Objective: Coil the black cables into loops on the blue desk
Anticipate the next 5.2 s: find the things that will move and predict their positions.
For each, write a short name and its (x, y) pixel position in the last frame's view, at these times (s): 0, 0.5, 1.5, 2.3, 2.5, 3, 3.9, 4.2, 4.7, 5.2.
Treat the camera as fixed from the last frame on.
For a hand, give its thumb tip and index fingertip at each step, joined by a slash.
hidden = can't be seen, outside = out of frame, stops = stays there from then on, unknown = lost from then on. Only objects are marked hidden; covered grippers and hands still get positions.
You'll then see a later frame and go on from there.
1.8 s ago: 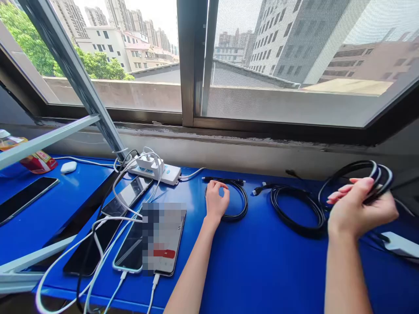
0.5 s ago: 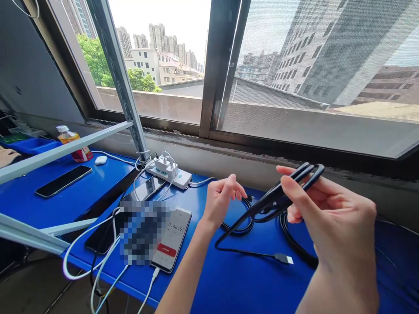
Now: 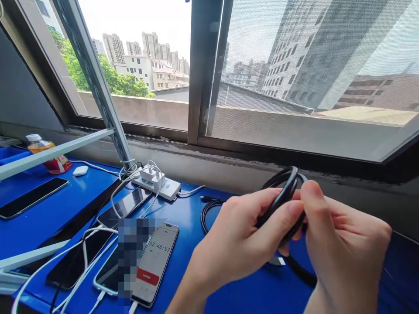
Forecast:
black HDMI cable: (287, 194) (277, 185) (309, 232) (282, 231) (268, 222) (270, 246) (277, 223) (279, 227) (305, 269) (302, 253)
left hand: (298, 204)/(295, 238) (216, 156)/(252, 168) (357, 223)/(362, 194) (319, 209)/(323, 205) (312, 207)/(311, 208) (340, 244)/(337, 242) (304, 196)/(274, 211) (326, 212)/(288, 203) (360, 250)/(339, 216) unknown
right hand: (298, 180)/(282, 216) (336, 192)/(331, 189) unknown

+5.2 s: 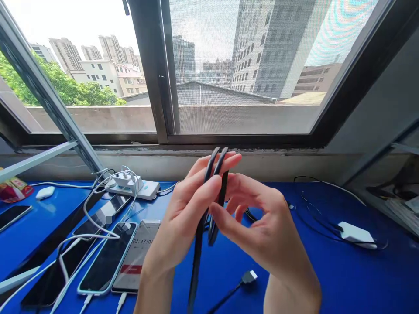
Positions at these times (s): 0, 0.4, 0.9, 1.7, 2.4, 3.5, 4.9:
black HDMI cable: (213, 196) (222, 163) (222, 201) (226, 195) (229, 164) (215, 181) (208, 188)
right hand: (206, 202)/(209, 207) (277, 146)/(266, 159) (207, 185)/(210, 157) (258, 156)/(262, 142) (314, 147)/(319, 131) (265, 177)/(265, 162) (221, 176)/(221, 157)

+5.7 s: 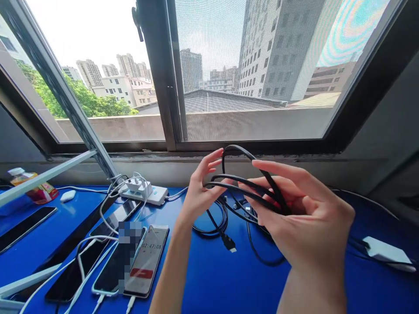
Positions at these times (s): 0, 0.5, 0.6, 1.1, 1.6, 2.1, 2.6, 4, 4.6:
black HDMI cable: (245, 188) (249, 185) (244, 179) (264, 174) (243, 171) (219, 166) (223, 173) (197, 179) (212, 187)
left hand: (235, 178)/(224, 152) (212, 158)/(203, 186) (207, 161)/(197, 191) (237, 175)/(237, 192) unknown
right hand: (243, 186)/(252, 165) (256, 180)/(280, 156) (246, 179)/(257, 161) (261, 181)/(262, 175) (246, 177)/(247, 163) (224, 160)/(239, 146) (234, 160)/(234, 151) (203, 162)/(216, 178) (240, 150)/(216, 162)

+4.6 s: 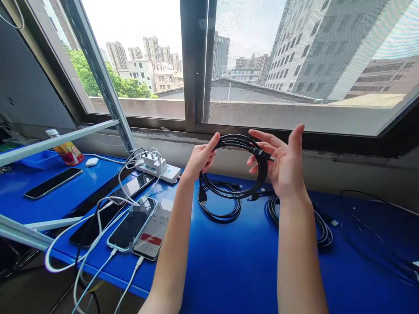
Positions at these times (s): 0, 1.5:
black HDMI cable: (233, 166) (220, 200)
left hand: (219, 134)/(204, 156) (206, 190)/(202, 189)
right hand: (281, 121)/(242, 139) (235, 185)/(237, 186)

